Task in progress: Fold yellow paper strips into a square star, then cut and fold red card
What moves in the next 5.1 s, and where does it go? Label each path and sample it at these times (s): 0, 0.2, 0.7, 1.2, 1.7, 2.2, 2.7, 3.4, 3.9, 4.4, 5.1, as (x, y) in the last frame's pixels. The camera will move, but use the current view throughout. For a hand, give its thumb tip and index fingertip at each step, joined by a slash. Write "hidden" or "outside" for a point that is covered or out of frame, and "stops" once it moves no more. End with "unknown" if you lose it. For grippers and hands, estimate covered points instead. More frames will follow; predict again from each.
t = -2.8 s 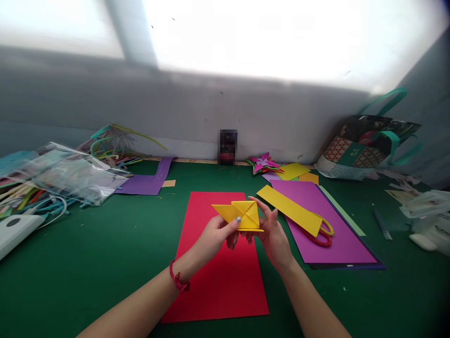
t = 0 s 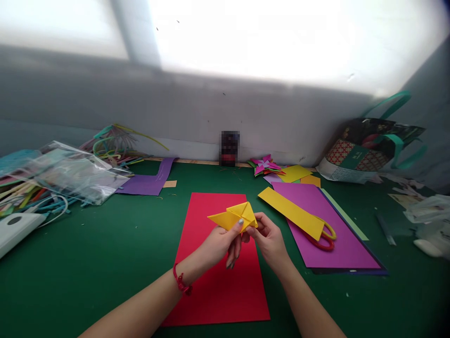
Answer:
folded yellow paper star: (242, 217) (239, 214) (245, 218) (241, 220) (241, 219) (240, 218) (241, 229) stops
left hand: (241, 219)/(237, 254) (239, 217)/(240, 247) (250, 242)/(248, 235) (243, 225)/(245, 236) (244, 227)/(246, 244) (245, 228)/(247, 248) (235, 214)/(241, 223) (238, 215)/(239, 225) (238, 216)/(240, 224) (241, 221)/(239, 233) (239, 217)/(239, 227)
right hand: (247, 227)/(246, 220) (268, 216)/(246, 215) (253, 220)/(247, 221) (253, 220)/(245, 230) (248, 224)/(248, 234) (251, 219)/(248, 229) (252, 227)/(249, 235) (261, 217)/(256, 227) (258, 219)/(258, 227) (255, 223)/(256, 228) (254, 222)/(257, 224)

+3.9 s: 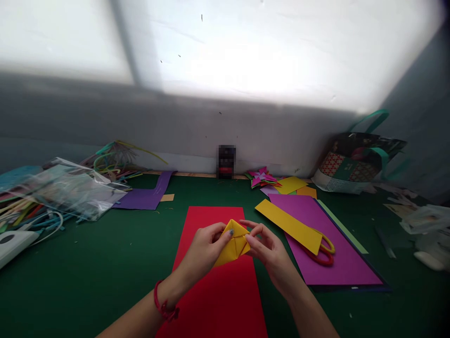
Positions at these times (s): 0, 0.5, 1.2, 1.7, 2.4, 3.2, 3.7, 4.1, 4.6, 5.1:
left hand: (233, 230)/(236, 239) (236, 235)/(235, 248) (235, 232)/(235, 242) (238, 244)/(239, 240) (236, 239)/(236, 238) (237, 244)/(235, 241) (241, 251)/(236, 244) (240, 247)/(236, 240) (243, 252)/(235, 216) (238, 247)/(235, 220)
right hand: (251, 233)/(252, 241) (250, 237)/(251, 243) (249, 237)/(252, 238) (242, 239)/(245, 241) (242, 236)/(243, 230) (243, 238)/(239, 238) (241, 239)/(246, 246) (243, 238)/(235, 241) (242, 237)/(239, 247) (238, 239)/(236, 247)

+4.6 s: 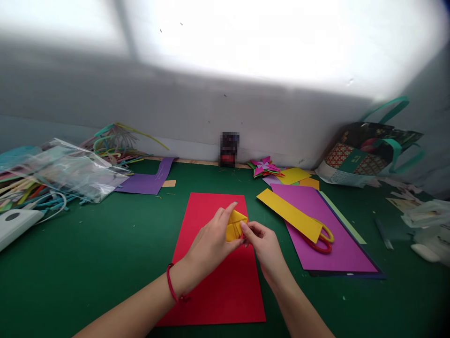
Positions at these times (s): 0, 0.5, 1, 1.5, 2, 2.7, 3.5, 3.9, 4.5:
folded yellow paper star: (235, 225) (234, 225) (236, 225) (233, 229) (237, 236) (249, 209) (234, 226) (234, 231) (233, 232)
left hand: (245, 237)/(238, 203) (240, 233)/(238, 206) (236, 234)/(241, 208) (242, 237)/(239, 214) (239, 243)/(248, 220) (240, 219)/(244, 210) (232, 231)/(241, 238) (236, 240)/(246, 253) (230, 233)/(237, 250)
right hand: (245, 224)/(241, 233) (241, 225)/(238, 233) (240, 226)/(237, 233) (242, 225)/(237, 232) (241, 228)/(235, 227) (256, 216)/(251, 214) (242, 228)/(240, 236) (244, 232)/(243, 242) (240, 232)/(236, 241)

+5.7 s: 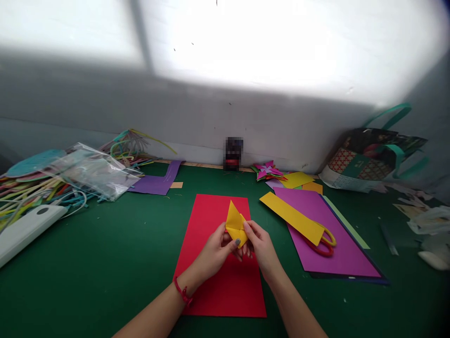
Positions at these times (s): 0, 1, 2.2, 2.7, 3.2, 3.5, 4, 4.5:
left hand: (241, 239)/(242, 231) (238, 234)/(241, 230) (239, 235)/(243, 241) (237, 233)/(239, 242) (236, 234)/(236, 250) (234, 233)/(233, 246) (242, 239)/(245, 251) (236, 232)/(243, 257)

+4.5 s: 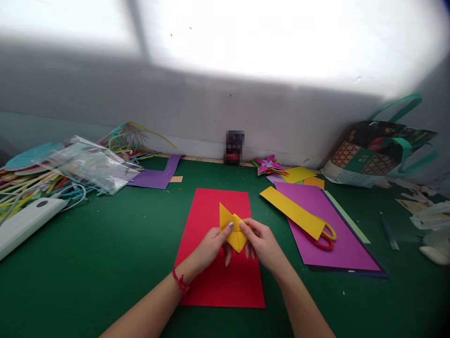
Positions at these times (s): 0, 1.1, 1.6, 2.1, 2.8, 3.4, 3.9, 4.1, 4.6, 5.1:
folded yellow paper star: (235, 230) (239, 224) (238, 222) (236, 223) (237, 222) (234, 222) (248, 220) (242, 226) (241, 222) (241, 226)
left hand: (235, 226)/(242, 250) (232, 224)/(237, 235) (230, 222)/(233, 236) (232, 224)/(239, 237) (235, 226)/(242, 242) (235, 228)/(242, 248) (221, 213)/(233, 216) (232, 222)/(236, 230) (232, 225)/(237, 227) (235, 237)/(237, 232)
right hand: (242, 223)/(233, 229) (248, 218)/(239, 227) (247, 218)/(238, 225) (246, 218)/(237, 225) (244, 220)/(240, 229) (242, 223)/(235, 225) (254, 223)/(247, 216) (250, 226)/(243, 219) (247, 220)/(242, 218) (245, 223)/(239, 222)

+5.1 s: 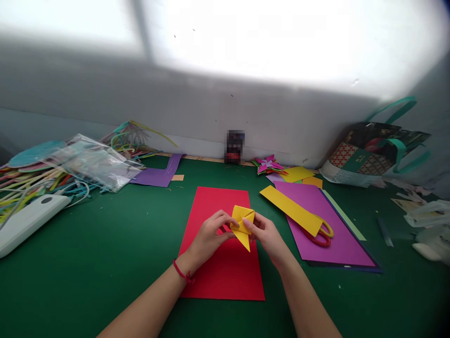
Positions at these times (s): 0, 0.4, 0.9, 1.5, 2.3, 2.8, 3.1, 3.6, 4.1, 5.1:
left hand: (237, 232)/(239, 227) (237, 231)/(234, 230) (235, 221)/(237, 220) (239, 228)/(242, 228) (235, 224)/(238, 236) (238, 231)/(241, 245) (241, 234)/(245, 248) (241, 233)/(246, 245) (242, 237)/(243, 249) (236, 225)/(238, 232)
right hand: (247, 218)/(241, 218) (244, 221)/(238, 221) (246, 218)/(242, 217) (246, 218)/(242, 219) (249, 220)/(244, 221) (251, 222)/(246, 224) (250, 222)/(246, 225) (251, 221)/(247, 224) (250, 223)/(246, 226) (255, 217)/(249, 214)

